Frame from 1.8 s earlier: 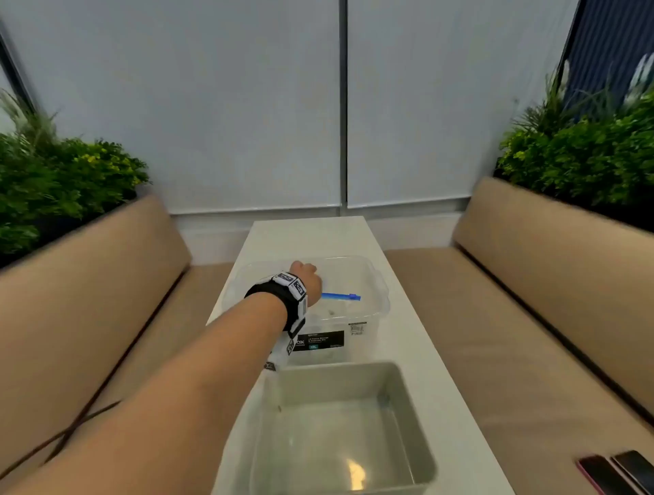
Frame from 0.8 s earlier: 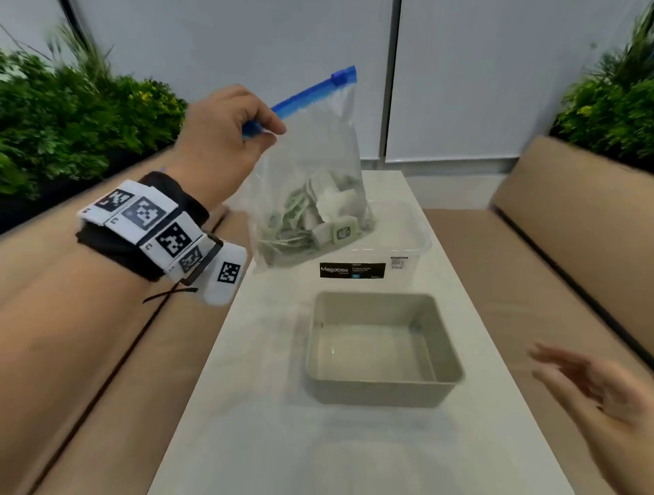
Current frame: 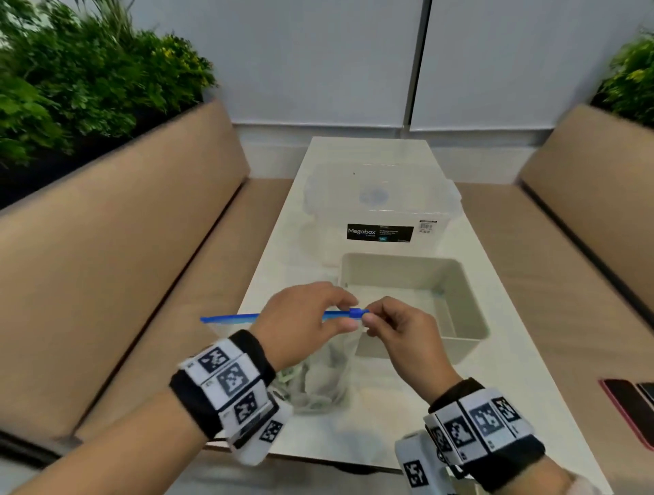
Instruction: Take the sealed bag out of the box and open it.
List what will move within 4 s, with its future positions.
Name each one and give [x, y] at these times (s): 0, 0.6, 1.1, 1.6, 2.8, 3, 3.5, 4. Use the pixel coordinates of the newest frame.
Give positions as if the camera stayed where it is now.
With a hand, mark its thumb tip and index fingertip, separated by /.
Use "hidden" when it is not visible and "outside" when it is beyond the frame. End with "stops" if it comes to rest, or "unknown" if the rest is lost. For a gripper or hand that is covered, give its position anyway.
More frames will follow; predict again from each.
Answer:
clear zip bag with blue seal: [312, 367] [313, 365] [293, 363] [269, 374] [264, 326] [264, 323] [266, 329] [258, 333]
left hand: [361, 319]/[359, 301] [249, 307]/[250, 311] [276, 334]/[278, 339] [273, 313]/[269, 318] [253, 301]/[254, 315] [242, 306]/[257, 306] [263, 308]/[256, 318] [233, 320]/[226, 296]
right hand: [362, 315]/[364, 324] [382, 315]/[383, 324] [317, 287]/[315, 293] [274, 297]/[269, 305] [284, 303]/[271, 298] [287, 298]/[278, 295] [279, 296]/[313, 300] [290, 316]/[287, 299]

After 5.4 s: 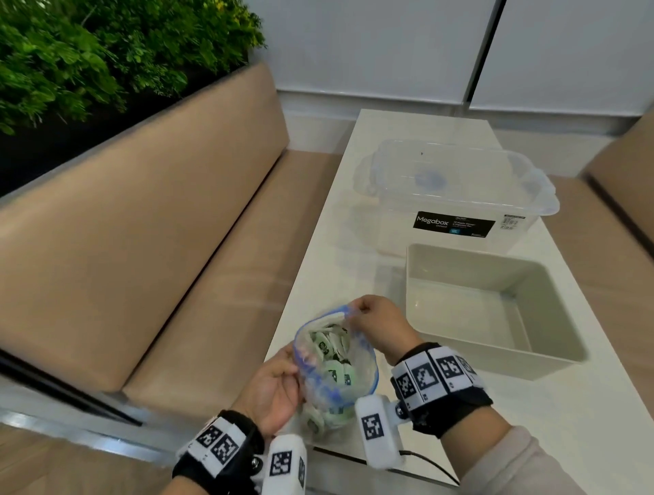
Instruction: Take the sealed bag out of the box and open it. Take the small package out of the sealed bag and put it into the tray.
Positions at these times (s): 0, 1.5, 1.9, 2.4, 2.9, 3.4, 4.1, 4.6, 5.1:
clear zip bag with blue seal: [333, 367] [322, 355] [328, 356] [328, 352] [334, 326] [344, 328] [353, 315] stops
small green-and-white packet: hidden hidden hidden hidden hidden [342, 306] [383, 261] [444, 239] [419, 268]
small green-and-white packet: hidden hidden hidden hidden hidden hidden hidden [424, 297] [437, 308]
left hand: [306, 370]/[314, 347] [276, 347]/[284, 324] [291, 322]/[284, 321] [299, 348]/[317, 311] [320, 336]/[317, 284] [317, 311]/[325, 289] [392, 273]/[393, 261] [421, 289]/[429, 301] [429, 303]/[441, 310]
right hand: [347, 320]/[346, 317] [361, 323]/[355, 328] [365, 322]/[363, 321] [367, 336]/[344, 326] [365, 335]/[339, 321] [346, 289]/[341, 286] [377, 253]/[386, 246] [448, 230]/[451, 231] [424, 257]/[423, 258]

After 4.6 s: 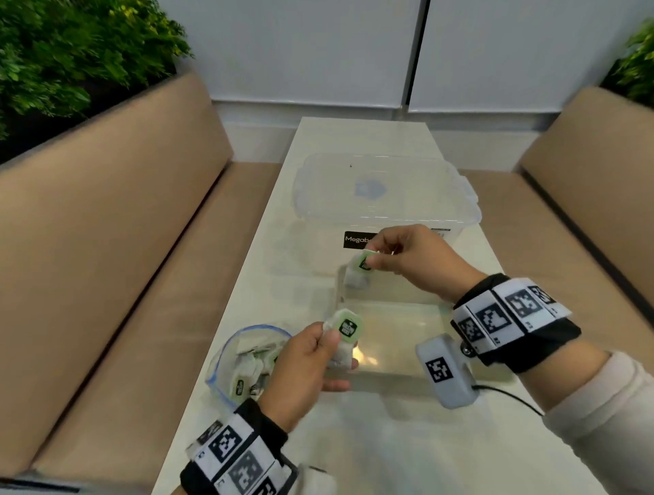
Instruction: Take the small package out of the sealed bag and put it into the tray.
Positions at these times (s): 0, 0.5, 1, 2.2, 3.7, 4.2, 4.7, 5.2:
beige plastic tray: [419, 329] [419, 329] [419, 329] [425, 358] [427, 364] stops
small green-and-white packet: [359, 269] [352, 291] [349, 295] hidden [358, 321] hidden hidden hidden
small green-and-white packet: [343, 337] [360, 345] [361, 324] [367, 326] [341, 338] [363, 320] [360, 332] [357, 329]
left hand: [338, 328]/[350, 340] [352, 340]/[365, 346] [354, 321]/[365, 325] [361, 320]/[369, 320] [338, 326]/[350, 328] [364, 317]/[359, 305] [340, 329]/[335, 315] [336, 335]/[337, 336]
right hand: [362, 260]/[365, 260] [355, 280]/[356, 280] [357, 280]/[357, 281] [426, 446]/[421, 407] [361, 307]/[359, 305] [364, 310]/[367, 304] [362, 322]/[360, 316] [363, 328]/[369, 322]

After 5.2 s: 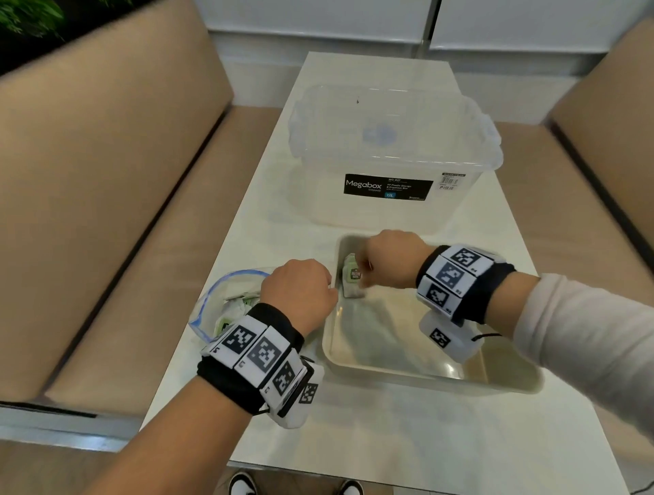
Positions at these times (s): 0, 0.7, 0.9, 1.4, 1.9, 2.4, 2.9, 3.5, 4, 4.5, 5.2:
clear zip bag with blue seal: [229, 306] [229, 306] [229, 306] [224, 338] [253, 317] stops
small green-and-white packet: hidden hidden hidden [234, 295] [246, 242] [331, 225] [350, 283] [350, 276] [346, 282] [350, 282] hidden
small green-and-white packet: hidden hidden hidden hidden hidden [290, 246] [311, 261] [318, 264] [317, 260] [364, 273] [347, 287]
left hand: [328, 284]/[329, 285] [317, 264]/[313, 263] [246, 277]/[258, 277] [232, 318]/[245, 277] [267, 256]/[272, 232] [307, 246]/[313, 232] [318, 245]/[336, 247] [325, 251]/[342, 252] [320, 246]/[336, 246] [338, 278]/[339, 256] [333, 292]/[337, 268]
right hand: [359, 278]/[366, 273] [357, 284]/[357, 283] [314, 249]/[314, 253] [260, 307]/[262, 306] [246, 235]/[244, 221] [342, 214]/[342, 218] [363, 277]/[361, 281] [369, 295]/[356, 297] [356, 298]/[347, 283] [361, 261]/[369, 260] [366, 297]/[357, 300]

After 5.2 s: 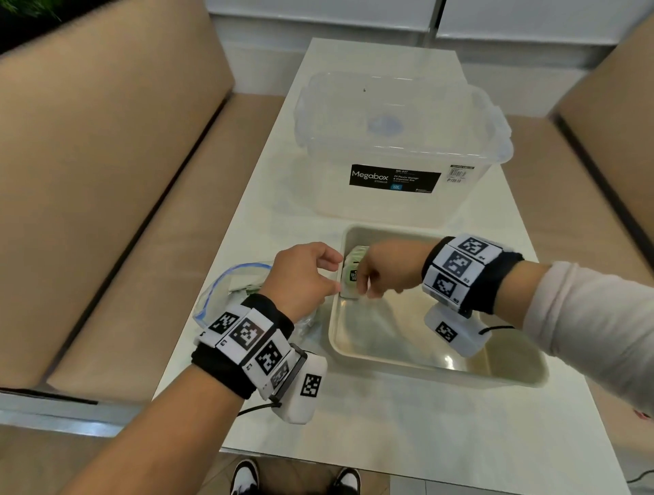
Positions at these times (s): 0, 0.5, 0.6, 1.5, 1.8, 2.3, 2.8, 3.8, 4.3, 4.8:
clear zip bag with blue seal: [245, 300] [245, 300] [245, 300] [245, 302] [243, 314] [262, 297] stops
small green-and-white packet: hidden hidden hidden hidden hidden hidden [250, 247] [370, 235] [391, 262] [377, 258]
small green-and-white packet: hidden hidden hidden hidden hidden hidden hidden [346, 231] [331, 245] [327, 244]
left hand: [339, 284]/[343, 260] [293, 252]/[305, 238] [262, 255]/[270, 249] [218, 294]/[224, 292] [213, 290]/[217, 267] [259, 253]/[258, 209] [242, 212]/[273, 216] [367, 233]/[390, 224] [346, 244]/[365, 235] [341, 241]/[358, 232]
right hand: [371, 290]/[362, 293] [366, 296]/[346, 290] [362, 276]/[351, 276] [242, 300]/[241, 310] [253, 286]/[255, 271] [237, 229]/[253, 226] [249, 263]/[245, 243] [370, 207]/[371, 207] [400, 245]/[401, 244] [393, 238]/[392, 242]

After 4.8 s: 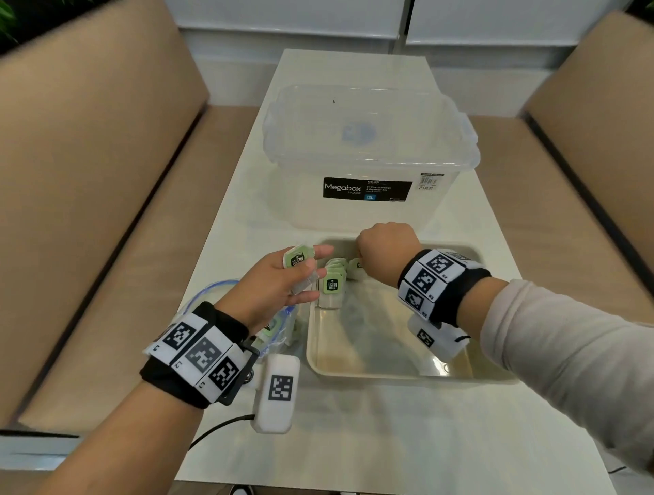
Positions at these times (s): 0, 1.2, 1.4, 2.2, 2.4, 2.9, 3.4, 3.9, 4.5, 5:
small green-and-white packet: [298, 263] [334, 243] [346, 237] [358, 276] [358, 274] [360, 276] [362, 277] hidden hidden hidden
small green-and-white packet: hidden hidden [327, 257] [300, 259] [301, 258] [303, 260] [316, 252] [362, 280] stops
left hand: [314, 259]/[331, 248] [337, 244]/[337, 242] [340, 249]/[341, 247] [302, 250]/[308, 254] [303, 249]/[309, 252] [305, 252]/[312, 255] [313, 245]/[328, 247] [316, 276]/[307, 250] [313, 281]/[313, 259] [309, 281]/[313, 260]
right hand: [369, 249]/[369, 253] [326, 231]/[327, 222] [337, 225]/[335, 216] [364, 272]/[360, 274] [369, 264]/[363, 268] [371, 252]/[366, 257] [311, 237]/[315, 233] [373, 269]/[367, 269] [368, 262]/[374, 260] [379, 298]/[355, 294]

